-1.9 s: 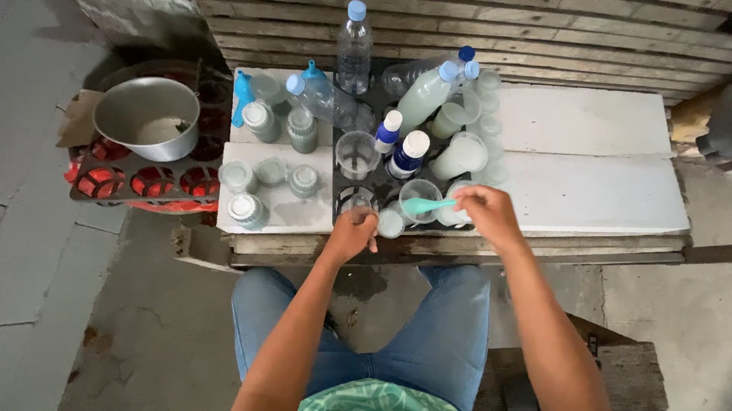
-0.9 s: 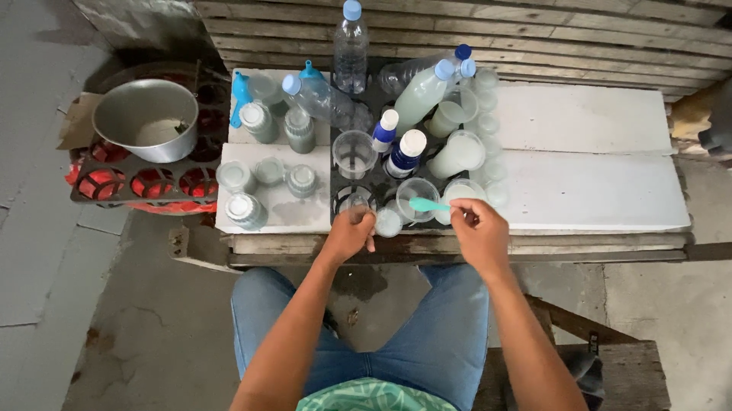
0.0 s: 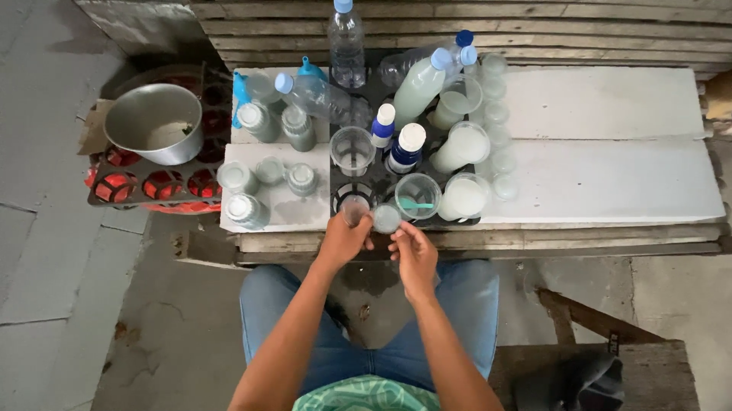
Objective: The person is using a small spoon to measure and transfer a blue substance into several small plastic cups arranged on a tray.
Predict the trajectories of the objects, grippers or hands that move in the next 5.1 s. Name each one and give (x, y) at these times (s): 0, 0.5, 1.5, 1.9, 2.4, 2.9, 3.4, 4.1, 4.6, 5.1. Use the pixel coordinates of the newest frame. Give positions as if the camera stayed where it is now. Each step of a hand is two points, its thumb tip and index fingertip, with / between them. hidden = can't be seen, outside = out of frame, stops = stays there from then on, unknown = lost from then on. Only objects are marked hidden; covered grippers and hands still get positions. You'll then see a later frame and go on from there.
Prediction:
small clear cup with hinged lid: (385, 219) (377, 220) (377, 218) (375, 218) (375, 218) (376, 218) (375, 219) (374, 234) (465, 269) (519, 160)
left hand: (367, 219)/(370, 220) (366, 223)/(357, 209) (365, 224)/(369, 217) (362, 217)/(360, 203) (364, 214)/(365, 209) (360, 209)/(362, 206) (361, 209)/(362, 209) (362, 223)/(362, 224) (356, 246)/(363, 240) (353, 254)/(354, 244)
right hand: (398, 233)/(400, 225) (393, 231)/(391, 223) (386, 228)/(389, 222) (384, 228)/(389, 221) (388, 222)/(388, 220) (391, 216)/(389, 221) (389, 211)/(388, 224) (385, 238)/(386, 238) (484, 277)/(480, 271) (537, 170)/(537, 173)

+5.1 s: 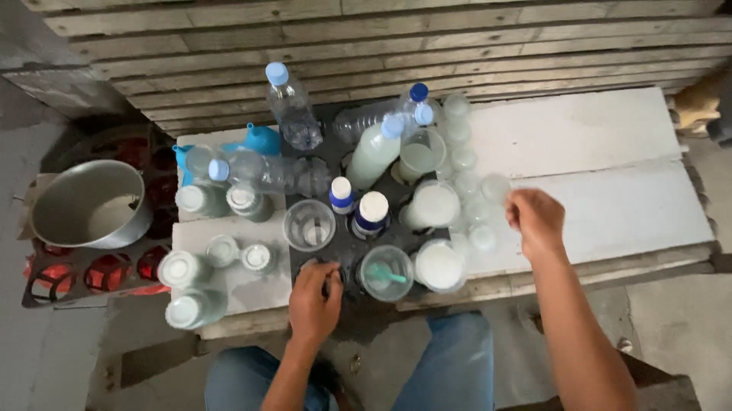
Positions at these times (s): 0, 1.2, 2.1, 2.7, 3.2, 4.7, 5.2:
small clear cup with hinged lid: (494, 190) (484, 141) hidden hidden hidden hidden hidden
small clear cup with hinged lid: (257, 257) (257, 257) hidden hidden hidden (319, 310) (319, 296)
left hand: (336, 275)/(338, 266) (361, 293)/(362, 287) (291, 209)/(306, 191) (289, 214)/(291, 189) (289, 209)/(294, 186) (346, 267)/(335, 260) (346, 244)/(345, 259)
right hand: (510, 200)/(510, 202) (497, 137)/(496, 135) (394, 297)/(386, 290) (367, 305)/(360, 304) (368, 305)/(360, 304) (359, 263)/(357, 259) (360, 246)/(355, 240)

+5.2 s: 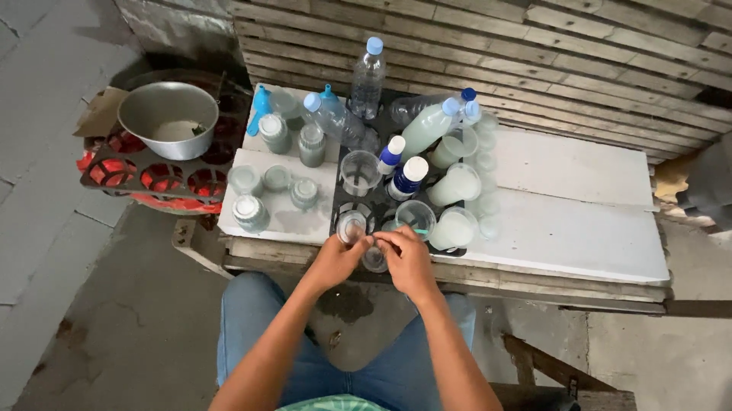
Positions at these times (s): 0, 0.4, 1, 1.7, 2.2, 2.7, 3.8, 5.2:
teal plastic spoon: (419, 231) (411, 227) (406, 229) (468, 219) (495, 229) (493, 222) (480, 238) (486, 234)
small clear cup with hinged lid: (375, 258) (371, 242) (377, 227) (379, 229) (387, 241) (425, 259) (433, 251) (436, 251)
left hand: (366, 238)/(364, 252) (361, 230)/(360, 249) (363, 219)/(365, 240) (366, 222)/(366, 241) (375, 234)/(376, 248) (412, 255)/(417, 266) (418, 244)/(423, 257) (419, 243)/(423, 261)
right hand: (380, 241)/(375, 235) (425, 238)/(421, 233) (420, 225)/(421, 231) (491, 217)/(488, 213) (521, 237)/(517, 236) (514, 245)/(510, 236) (507, 246)/(501, 240) (510, 249)/(504, 242)

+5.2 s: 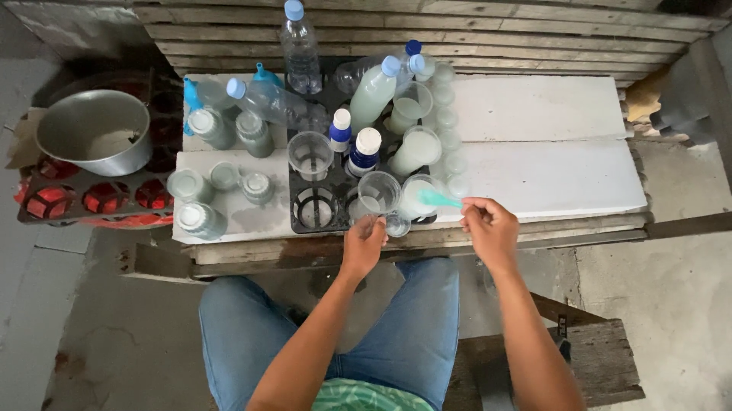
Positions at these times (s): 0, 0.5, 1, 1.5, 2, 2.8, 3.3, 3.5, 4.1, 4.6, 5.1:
teal plastic spoon: (439, 200) (433, 207) (428, 212) (439, 202) (432, 207) (433, 206) (430, 207) (432, 207) (428, 209) (430, 206) (427, 213)

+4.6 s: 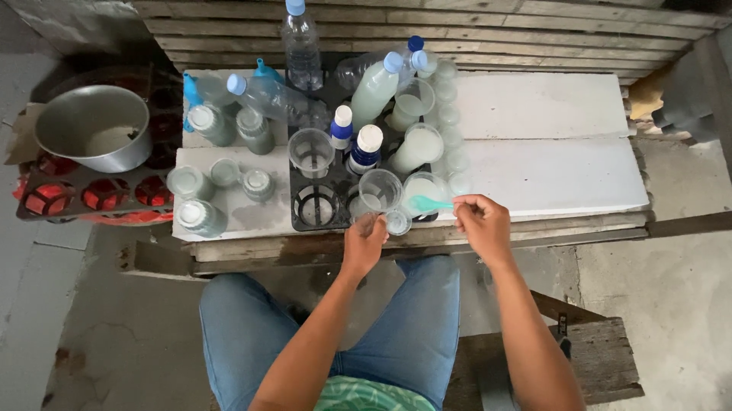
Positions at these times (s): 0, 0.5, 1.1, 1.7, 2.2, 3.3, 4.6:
teal plastic spoon: (431, 204) (429, 211) (441, 196) (427, 195) (432, 206) (441, 201) (421, 221)
right hand: (459, 210)/(452, 204) (460, 216)/(455, 208) (468, 204)/(462, 198) (452, 201)/(449, 194) (462, 207)/(458, 202) (470, 206)/(465, 198) (444, 204)/(439, 208)

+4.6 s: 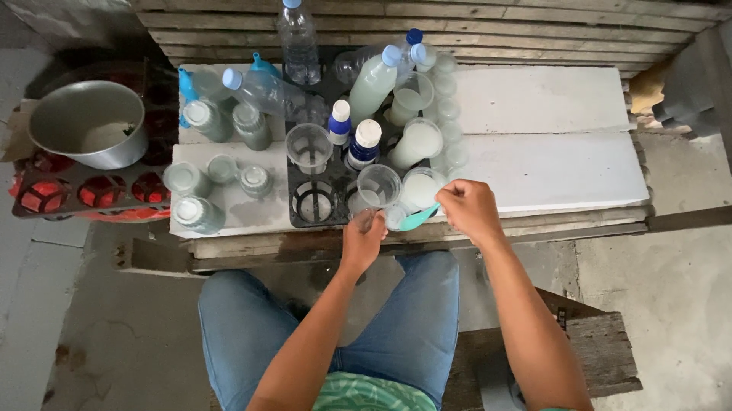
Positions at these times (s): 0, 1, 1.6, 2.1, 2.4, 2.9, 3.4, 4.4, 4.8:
teal plastic spoon: (420, 217) (446, 176) (441, 188) (439, 196) (438, 200) (418, 206) (451, 187) (429, 192) (433, 197)
right hand: (443, 200)/(438, 204) (475, 180)/(463, 175) (469, 182)/(453, 179) (476, 186)/(464, 185) (475, 192)/(463, 189) (447, 205)/(431, 196) (486, 193)/(475, 185) (461, 196)/(454, 191) (466, 199)/(461, 194)

